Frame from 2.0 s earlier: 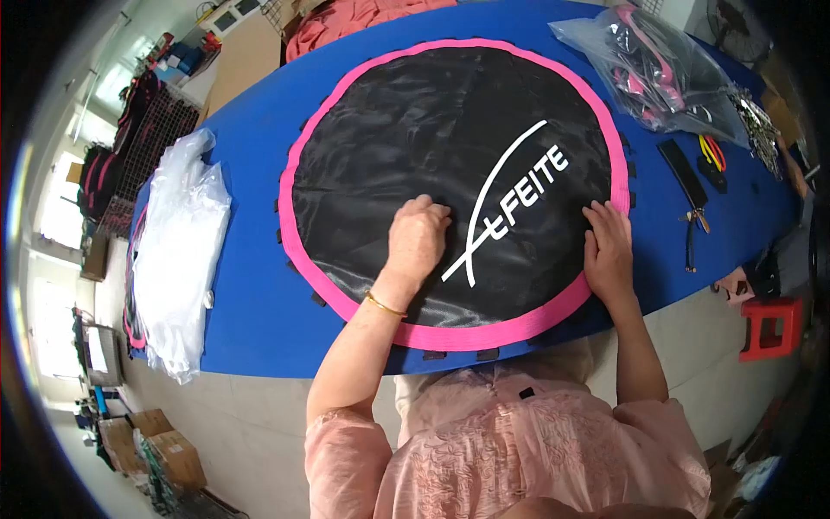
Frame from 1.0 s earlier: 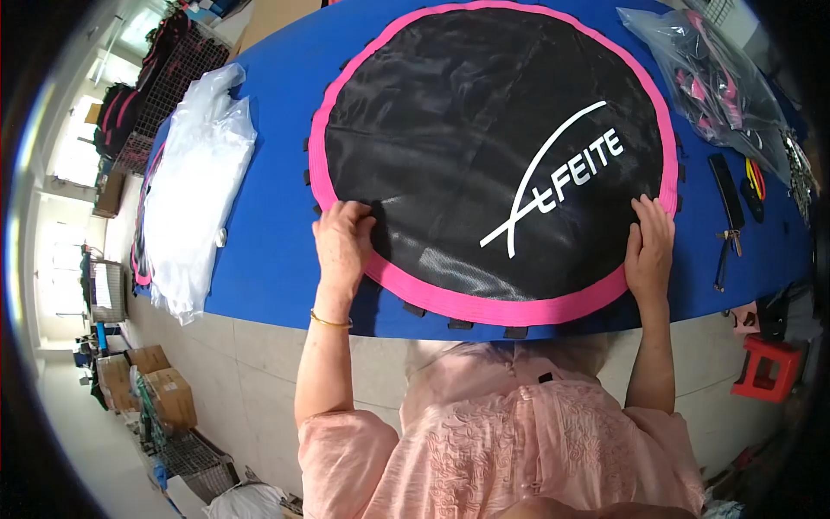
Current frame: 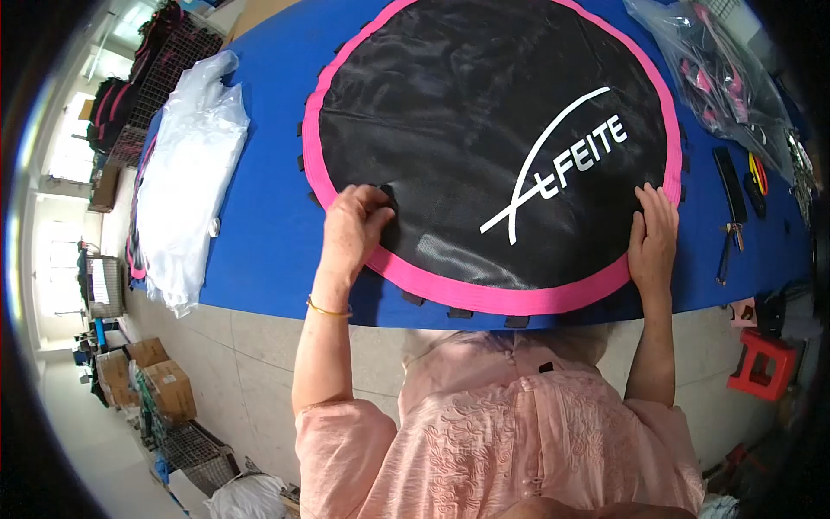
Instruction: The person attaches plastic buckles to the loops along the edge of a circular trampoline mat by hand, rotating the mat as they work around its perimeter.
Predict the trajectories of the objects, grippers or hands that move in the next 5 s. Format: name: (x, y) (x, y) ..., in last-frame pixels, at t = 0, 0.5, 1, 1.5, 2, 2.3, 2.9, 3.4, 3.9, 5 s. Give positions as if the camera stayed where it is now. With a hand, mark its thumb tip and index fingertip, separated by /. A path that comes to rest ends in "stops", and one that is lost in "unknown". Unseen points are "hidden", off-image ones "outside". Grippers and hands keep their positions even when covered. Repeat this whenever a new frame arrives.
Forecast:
small black plastic buckle: (386, 196) (434, 229) (490, 262) (469, 246) (450, 235) hidden hidden hidden hidden hidden
left hand: (387, 213)/(381, 200) (438, 243)/(432, 231) (490, 274)/(488, 263) (464, 259)/(464, 247) (447, 247)/(445, 236) (382, 218)/(378, 212) (378, 212)/(374, 205) (375, 238)/(370, 208) (366, 223)/(360, 197) (417, 253)/(410, 212)

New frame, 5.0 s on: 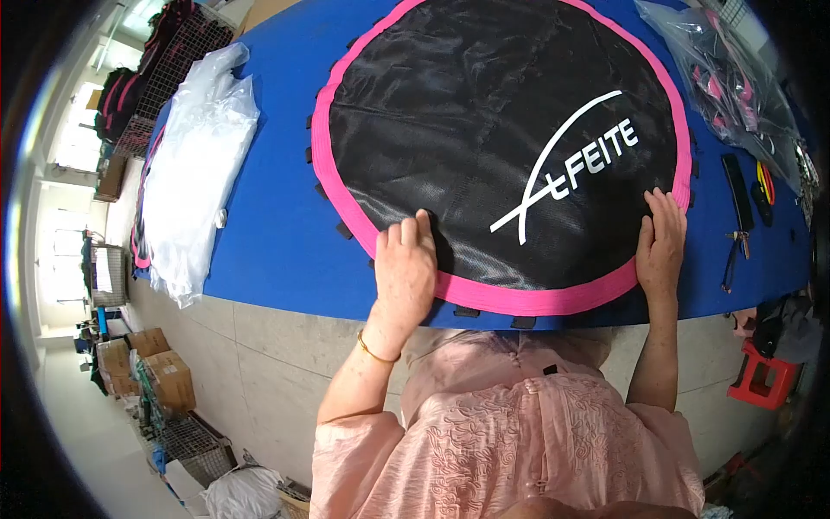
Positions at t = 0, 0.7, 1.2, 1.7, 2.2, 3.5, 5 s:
small black plastic buckle: hidden (466, 243) (461, 250) (455, 251) (432, 217) (471, 245) (499, 259)
left hand: (426, 250)/(420, 208) (454, 275)/(462, 234) (427, 247)/(413, 213) (429, 248)/(415, 216) (423, 247)/(411, 215) (454, 245)/(420, 218) (463, 244)/(419, 218)
right hand: (650, 217)/(650, 193) (650, 218)/(650, 194) (560, 234)/(552, 215) (468, 257)/(452, 246) (438, 223)/(427, 210) (480, 247)/(478, 237) (506, 261)/(506, 251)

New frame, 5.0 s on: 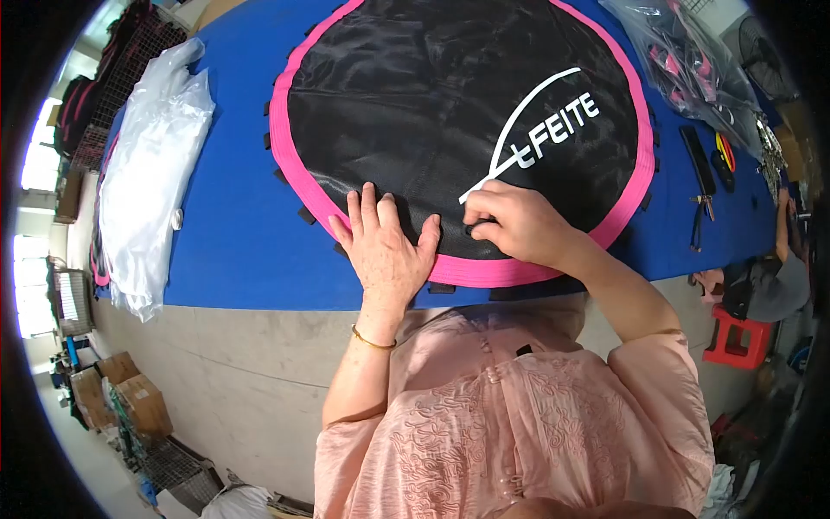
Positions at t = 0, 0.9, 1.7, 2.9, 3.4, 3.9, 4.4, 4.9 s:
small black plastic buckle: (472, 230) (493, 241) (461, 230) (479, 235) (485, 242) (479, 245) (465, 226) (461, 224)
right hand: (479, 231)/(479, 220) (499, 242)/(496, 231) (474, 232)/(472, 221) (488, 235)/(485, 226) (491, 243)/(490, 235) (486, 245)/(485, 238) (473, 227)/(473, 218) (471, 225)/(469, 216)

